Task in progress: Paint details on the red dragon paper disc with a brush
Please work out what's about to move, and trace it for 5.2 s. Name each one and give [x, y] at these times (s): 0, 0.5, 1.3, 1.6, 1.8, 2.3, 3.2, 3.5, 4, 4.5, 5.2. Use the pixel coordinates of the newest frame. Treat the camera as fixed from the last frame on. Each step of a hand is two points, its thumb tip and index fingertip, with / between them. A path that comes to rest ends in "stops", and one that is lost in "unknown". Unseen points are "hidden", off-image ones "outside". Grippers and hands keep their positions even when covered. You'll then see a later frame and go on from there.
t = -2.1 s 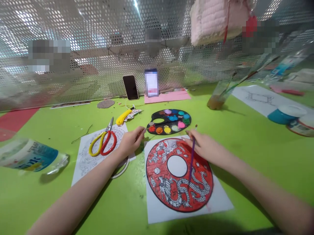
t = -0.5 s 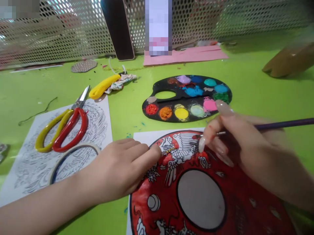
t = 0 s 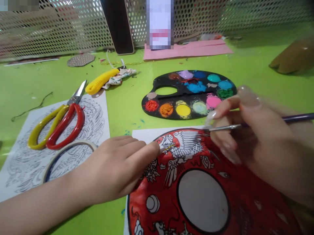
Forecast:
purple paintbrush: [270, 121] [240, 121] [237, 129] [236, 130] [235, 130] [232, 132] [232, 129] [232, 129] [233, 128] [233, 129] [234, 131]
thin gold twisted stick with red tip: [165, 149] [161, 135] stops
left hand: [144, 156]/[155, 160] [149, 141]/[147, 150] [148, 141]/[145, 150] [147, 140]/[146, 148] [148, 142]/[145, 149] [148, 142]/[146, 148] [149, 141]/[146, 147] stops
right hand: [229, 92]/[214, 124] [182, 113]/[202, 147] [183, 121]/[203, 148] [178, 125]/[201, 150] [180, 126]/[199, 151] [180, 128]/[200, 151] [182, 123]/[198, 152] [181, 125]/[199, 153] [181, 122]/[200, 151] [182, 122]/[201, 149] [193, 111]/[203, 146]

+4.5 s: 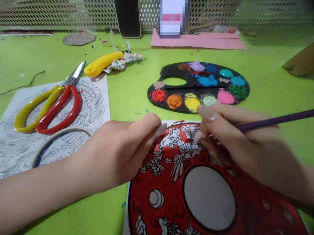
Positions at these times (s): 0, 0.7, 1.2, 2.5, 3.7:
purple paintbrush: [259, 123] [267, 124] hidden hidden hidden
thin gold twisted stick with red tip: [170, 126] [170, 126] [170, 116] [136, 142] [147, 156]
left hand: [156, 131]/[149, 140] [157, 130]/[150, 139] [155, 124]/[151, 132] [108, 174]/[126, 148] [114, 189]/[130, 166]
right hand: [196, 113]/[212, 145] [217, 99]/[219, 140] unknown

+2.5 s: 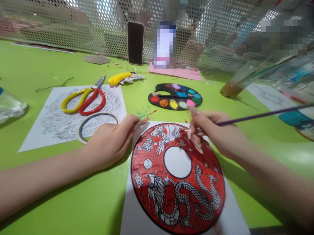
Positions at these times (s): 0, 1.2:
purple paintbrush: [248, 118] [184, 108]
thin gold twisted stick with red tip: [146, 117] [150, 127]
left hand: [134, 127]/[137, 125] [132, 141]/[140, 132]
right hand: [185, 111]/[192, 134] [161, 106]/[171, 126]

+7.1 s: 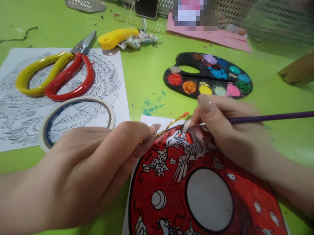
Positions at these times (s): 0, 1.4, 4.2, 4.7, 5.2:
left hand: [139, 154]/[146, 145] [139, 152]/[147, 142] [139, 147]/[145, 146] stops
right hand: [190, 103]/[198, 132] [190, 105]/[196, 132] [191, 102]/[198, 138] [195, 98]/[193, 133] [196, 100]/[199, 135]

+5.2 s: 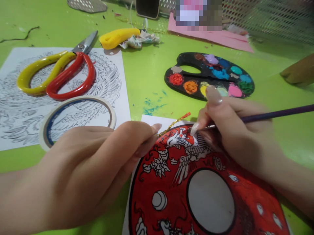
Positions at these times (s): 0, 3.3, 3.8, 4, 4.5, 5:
purple paintbrush: [255, 117] [248, 123] [248, 122] [249, 121] stops
right hand: [198, 100]/[201, 135] [193, 103]/[197, 139] [191, 106]/[198, 137] [192, 104]/[196, 136] [192, 107]/[197, 138] [196, 104]/[199, 137]

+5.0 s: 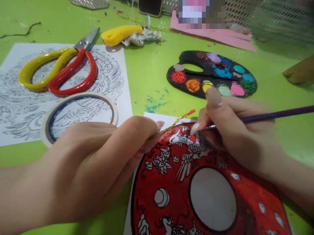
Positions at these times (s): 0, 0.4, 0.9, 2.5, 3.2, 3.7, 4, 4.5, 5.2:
purple paintbrush: [256, 117] [255, 119] [254, 121] [258, 117] [284, 121] [286, 120] [288, 118] [292, 119] [295, 119]
left hand: [148, 149]/[147, 140] [148, 149]/[147, 142] [149, 149]/[147, 144] [149, 140]/[148, 143] [144, 144]/[151, 141] [145, 146]/[147, 139] [143, 144]/[145, 145] stops
right hand: [200, 101]/[202, 135] [195, 103]/[200, 135] [193, 104]/[202, 138] [203, 97]/[202, 135] [202, 103]/[196, 126] [199, 107]/[196, 127] [199, 108]/[191, 123] [197, 112]/[188, 123] [197, 111]/[184, 119]

